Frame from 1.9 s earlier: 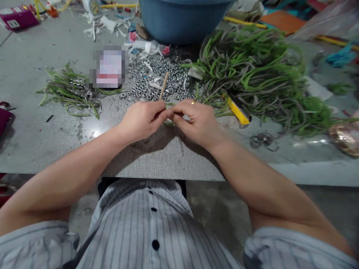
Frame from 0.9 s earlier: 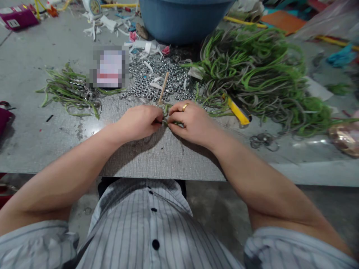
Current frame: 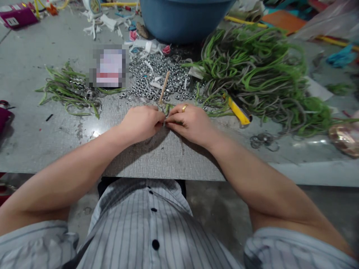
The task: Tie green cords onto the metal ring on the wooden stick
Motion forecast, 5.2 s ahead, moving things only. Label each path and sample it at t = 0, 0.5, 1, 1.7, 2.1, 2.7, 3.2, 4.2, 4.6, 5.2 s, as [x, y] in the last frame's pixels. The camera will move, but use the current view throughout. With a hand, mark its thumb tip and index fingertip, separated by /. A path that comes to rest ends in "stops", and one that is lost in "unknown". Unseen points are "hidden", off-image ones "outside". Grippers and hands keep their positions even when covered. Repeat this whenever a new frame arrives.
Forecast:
green and grey cords on a metal ring: [166, 117] [165, 117] [164, 119] [165, 120] [163, 119] [158, 120] [157, 122] [160, 122] [168, 120] [168, 121]
left hand: [156, 123]/[158, 125] [153, 121]/[157, 124] [146, 122]/[152, 123] [149, 119]/[151, 123] [150, 120]/[151, 124] [144, 119]/[145, 124] [136, 117]/[136, 123] [130, 115]/[133, 112] [158, 122]/[162, 119] [162, 124]/[161, 123]
right hand: [166, 123]/[162, 126] [166, 124]/[160, 124] [172, 121]/[169, 120] [175, 125]/[175, 128] [176, 120]/[167, 120] [165, 126]/[159, 122] [165, 127]/[160, 123] [176, 124]/[167, 116] [174, 119]/[168, 120] [170, 124]/[171, 127]

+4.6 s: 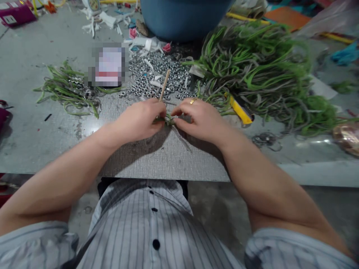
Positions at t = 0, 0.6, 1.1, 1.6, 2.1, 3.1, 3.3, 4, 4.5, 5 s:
right hand: [174, 119]/[169, 120] [171, 124]/[171, 127] [176, 120]/[170, 121] [174, 139]/[166, 143] [169, 141]/[169, 145] [167, 123]/[161, 123] [166, 125]/[164, 125] [164, 120]/[163, 125] [164, 125]/[162, 115] [165, 139]/[158, 106]

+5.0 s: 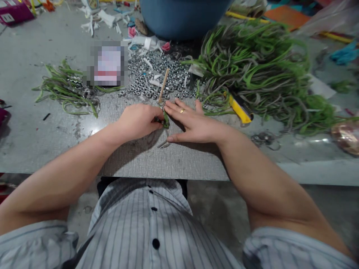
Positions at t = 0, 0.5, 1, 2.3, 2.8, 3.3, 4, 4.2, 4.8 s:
left hand: [158, 123]/[159, 121] [165, 127]/[160, 119] [165, 128]/[160, 117] [151, 111]/[156, 113] [156, 111]/[162, 119] [158, 116]/[159, 121] [155, 120]/[157, 120] stops
right hand: [164, 138]/[157, 105] [163, 134]/[157, 109] [167, 117]/[164, 121] [159, 136]/[153, 133] [159, 120]/[161, 124] [164, 109]/[166, 112] [162, 130]/[161, 126] [162, 130]/[162, 126] [165, 125]/[162, 122]

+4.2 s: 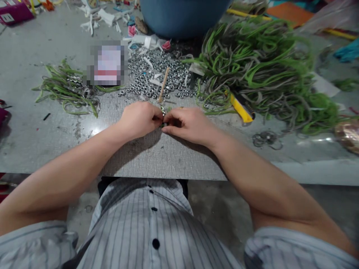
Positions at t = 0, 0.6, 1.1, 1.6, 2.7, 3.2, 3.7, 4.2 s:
left hand: [155, 121]/[158, 123] [154, 121]/[158, 122] [154, 123]/[158, 125] [155, 124]/[158, 123] [153, 125]/[158, 126] [156, 126]/[157, 126] [159, 125]/[155, 116] [159, 121]/[160, 111]
right hand: [162, 130]/[162, 126] [165, 124]/[162, 121] [162, 129]/[160, 129] [164, 133]/[160, 133] [167, 132]/[163, 136] [168, 133]/[161, 137] [169, 119]/[161, 118] [166, 124]/[161, 109]

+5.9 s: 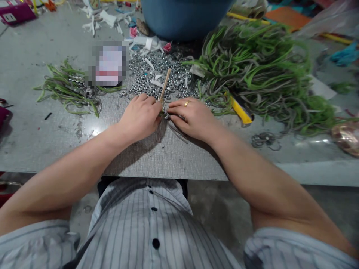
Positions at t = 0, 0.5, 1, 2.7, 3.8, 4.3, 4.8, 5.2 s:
left hand: [156, 115]/[156, 114] [150, 116]/[153, 117] [151, 118]/[153, 119] [150, 117]/[151, 119] [147, 115]/[152, 118] [145, 117]/[150, 118] [142, 119]/[150, 120] [153, 117]/[155, 118]
right hand: [170, 114]/[162, 114] [175, 108]/[166, 110] [274, 32]/[211, 67] [246, 31]/[224, 51] [179, 110]/[175, 111] [173, 118]/[170, 122] [177, 122]/[171, 126] [176, 118]/[171, 122]

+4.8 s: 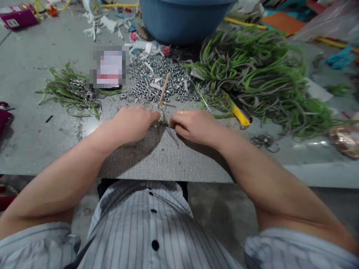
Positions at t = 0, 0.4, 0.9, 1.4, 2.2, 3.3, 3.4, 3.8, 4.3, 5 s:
left hand: [142, 122]/[150, 123] [153, 120]/[155, 121] [162, 125]/[156, 121] [151, 133]/[149, 139] [151, 117]/[153, 118] [138, 112]/[142, 115] [135, 107]/[139, 111] [145, 108]/[155, 105] [155, 121]/[156, 121] [154, 124]/[152, 124]
right hand: [176, 125]/[170, 128] [175, 121]/[171, 125] [171, 123]/[169, 123] [175, 133]/[180, 134] [169, 123]/[164, 121] stops

